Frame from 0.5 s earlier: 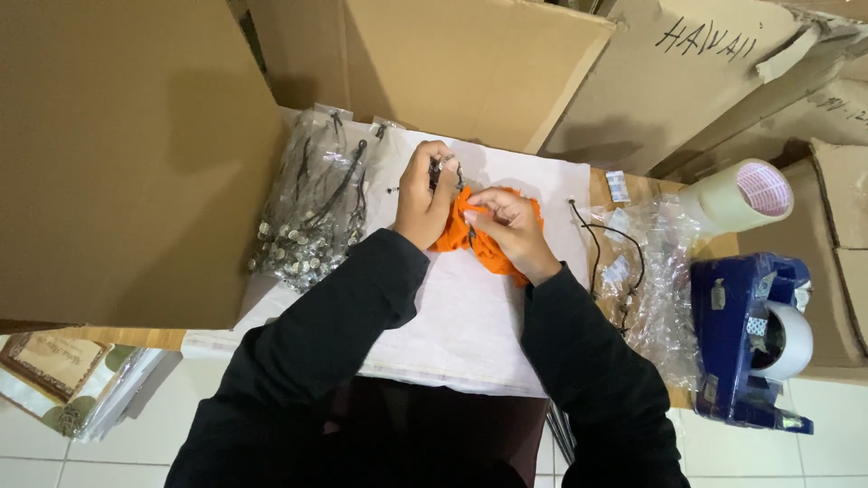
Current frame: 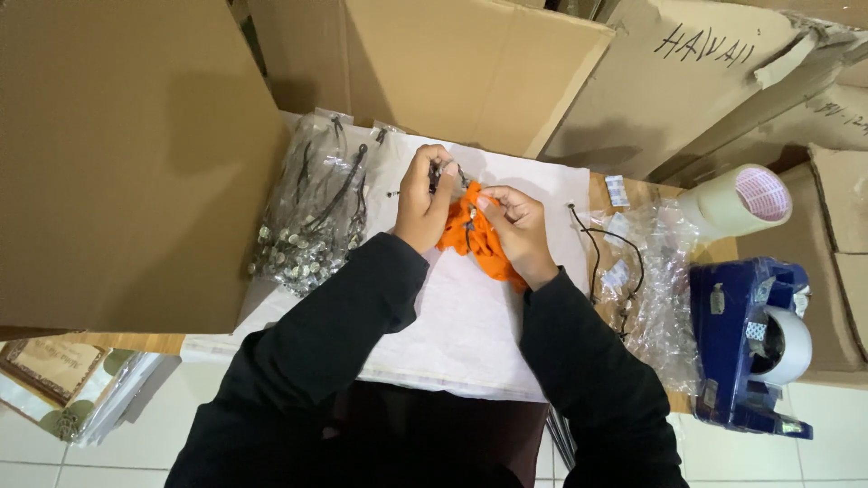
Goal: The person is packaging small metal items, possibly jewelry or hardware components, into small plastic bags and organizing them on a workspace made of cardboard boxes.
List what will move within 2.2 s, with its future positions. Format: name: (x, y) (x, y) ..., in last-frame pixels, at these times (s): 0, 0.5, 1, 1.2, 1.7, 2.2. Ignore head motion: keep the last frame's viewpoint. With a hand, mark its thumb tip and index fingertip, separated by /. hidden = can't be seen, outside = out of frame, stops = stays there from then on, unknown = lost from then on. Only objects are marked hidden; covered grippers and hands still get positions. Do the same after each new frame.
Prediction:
orange cloth: (477, 236) (484, 231) (497, 230) (504, 221) (500, 219) (490, 233)
black cord bracelet with metal beads: (458, 179) (464, 185) (480, 200) (469, 187) (465, 184) (463, 200)
left hand: (449, 163)/(448, 161) (481, 187)/(484, 174) (487, 199)/(492, 193) (478, 182)/(485, 180) (475, 177)/(473, 178) (474, 191)/(479, 186)
right hand: (480, 198)/(476, 195) (494, 192)/(491, 190) (510, 180)/(505, 177) (538, 175)/(532, 171) (535, 177)/(532, 177) (492, 190)/(491, 188)

